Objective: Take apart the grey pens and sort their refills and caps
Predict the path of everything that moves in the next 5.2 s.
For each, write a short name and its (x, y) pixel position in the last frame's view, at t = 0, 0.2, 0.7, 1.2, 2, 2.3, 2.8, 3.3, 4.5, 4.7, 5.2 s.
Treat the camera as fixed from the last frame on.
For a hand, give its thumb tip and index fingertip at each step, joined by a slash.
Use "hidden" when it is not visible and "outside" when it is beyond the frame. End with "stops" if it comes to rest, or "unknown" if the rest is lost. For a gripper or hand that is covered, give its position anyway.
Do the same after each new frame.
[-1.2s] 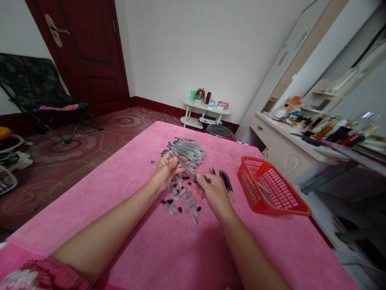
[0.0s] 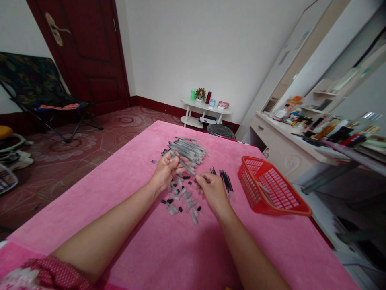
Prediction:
grey translucent pen: (184, 164) (184, 164) (184, 164) (182, 164) (173, 162) (172, 160) (190, 169) (255, 173) hidden hidden hidden
thin black pen refill: hidden hidden hidden hidden (199, 185) (225, 182) hidden hidden hidden hidden hidden
left hand: (181, 159)/(178, 156) (181, 158)/(178, 156) (181, 159)/(179, 156) (179, 156)/(176, 154) (168, 150)/(167, 151) (170, 151)/(169, 153) (192, 164)/(189, 164) (200, 192)/(202, 190) (184, 166)/(177, 176) (184, 168)/(180, 178) (191, 183)/(194, 180)
right hand: (197, 176)/(196, 183) (197, 175)/(195, 180) (196, 176)/(196, 184) (196, 179)/(198, 184) (210, 196)/(211, 204) (227, 187)/(229, 191) (193, 183)/(194, 183) (263, 169)/(268, 172) (199, 187)/(194, 185) stops

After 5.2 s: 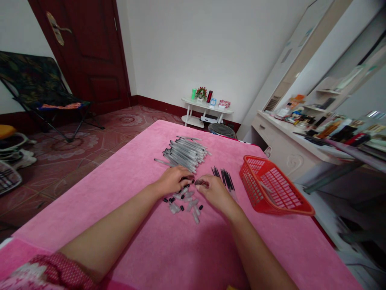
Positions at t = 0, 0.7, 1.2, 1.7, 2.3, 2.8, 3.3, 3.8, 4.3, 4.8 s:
grey translucent pen: (162, 162) (162, 162) hidden hidden (189, 176) (191, 179) (190, 178) (189, 176) (177, 151) (186, 163)
clear pen cap with black tip: hidden hidden hidden hidden hidden (205, 181) (205, 181) (200, 180) (191, 190) hidden
left hand: (192, 182)/(195, 179) (184, 174)/(174, 181) (179, 166)/(176, 168) (176, 168)/(177, 162) (187, 174)/(194, 173) (192, 180)/(195, 180) (192, 179)/(194, 181) (192, 176)/(185, 183) (179, 153)/(175, 152) (183, 157)/(181, 155)
right hand: (199, 186)/(194, 185) (199, 189)/(194, 189) (199, 190)/(194, 190) (198, 190)/(193, 191) (198, 180)/(197, 173) (196, 178)/(199, 189) (198, 180)/(197, 186) (202, 180)/(198, 179) (190, 196)/(190, 196) (198, 174)/(195, 182)

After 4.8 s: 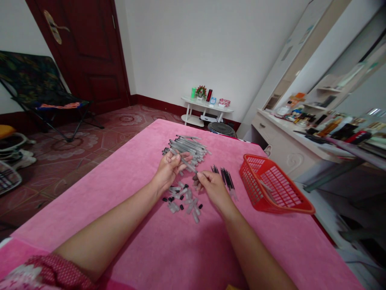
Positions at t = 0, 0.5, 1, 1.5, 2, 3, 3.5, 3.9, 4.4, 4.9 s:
left hand: (182, 156)/(180, 154) (185, 159)/(182, 156) (184, 159)/(182, 157) (184, 159)/(182, 158) (185, 160)/(183, 159) (186, 160)/(184, 160) (186, 160)/(184, 160) (186, 161)/(184, 162) (186, 162)/(184, 162) (183, 159)/(182, 158)
right hand: (197, 173)/(195, 181) (198, 175)/(198, 179) (199, 175)/(199, 176) (201, 172)/(198, 181) (198, 176)/(199, 179) (197, 175)/(196, 184) (195, 178)/(195, 186) (193, 181)/(193, 188) (192, 182)/(193, 188) (196, 182)/(196, 188)

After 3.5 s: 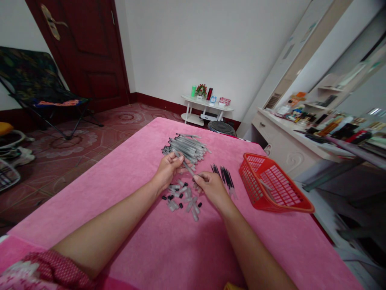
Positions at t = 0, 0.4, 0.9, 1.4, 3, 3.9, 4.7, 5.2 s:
grey translucent pen: (185, 164) (185, 167) (184, 167) (184, 165) hidden (238, 150) hidden hidden
left hand: (185, 158)/(183, 158) (185, 159)/(184, 160) (186, 160)/(183, 160) (183, 157)/(181, 156) (180, 154)/(179, 154) (169, 151)/(173, 154) (172, 155)/(175, 157) (174, 155)/(176, 158)
right hand: (195, 177)/(195, 184) (193, 180)/(193, 186) (192, 181)/(192, 186) (196, 181)/(196, 186) (262, 166)/(263, 167) (240, 165)/(239, 155) (262, 185)/(256, 181) (255, 184)/(257, 184)

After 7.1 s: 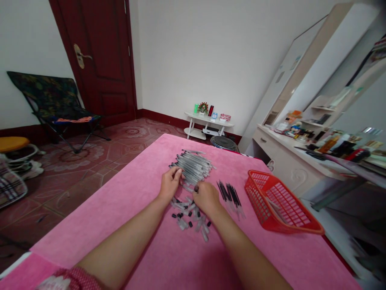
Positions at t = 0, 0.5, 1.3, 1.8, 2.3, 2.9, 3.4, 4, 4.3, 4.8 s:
grey translucent pen: hidden (203, 179) (196, 187) (188, 193) (207, 183) (202, 181) (197, 182) (197, 182) (197, 182) (195, 185)
left hand: (182, 170)/(184, 172) (193, 177)/(195, 187) (200, 179)/(199, 184) (188, 168)/(188, 172) (203, 189)/(202, 192) (199, 179)/(202, 175) (196, 177)/(197, 178) stops
right hand: (197, 192)/(197, 191) (212, 182)/(213, 183) (198, 190)/(199, 200) (190, 203)/(193, 203) (217, 180)/(216, 176) (211, 181)/(209, 185) (206, 186)/(206, 192) (206, 186)/(204, 193) (204, 187)/(204, 193) (202, 192)/(202, 194)

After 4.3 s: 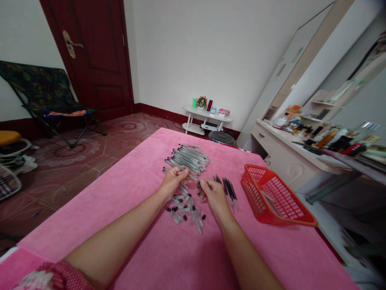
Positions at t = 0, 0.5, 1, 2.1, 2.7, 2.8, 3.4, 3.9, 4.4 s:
grey translucent pen: (192, 176) (190, 178) (175, 167) (203, 177) hidden hidden hidden hidden hidden
grey translucent pen: (165, 171) (165, 171) (165, 171) (165, 171) (181, 178) (183, 179) (197, 185) (195, 188) (182, 168)
left hand: (190, 170)/(190, 172) (190, 170)/(189, 174) (182, 163)/(180, 169) (202, 177)/(204, 181) (172, 184)/(178, 184) unknown
right hand: (199, 181)/(199, 187) (197, 185)/(197, 188) (189, 193)/(192, 188) (210, 186)/(207, 175) (249, 178)/(248, 177) (236, 179)/(234, 178) (203, 186)/(203, 195) (199, 191)/(201, 200) (201, 195)/(198, 194)

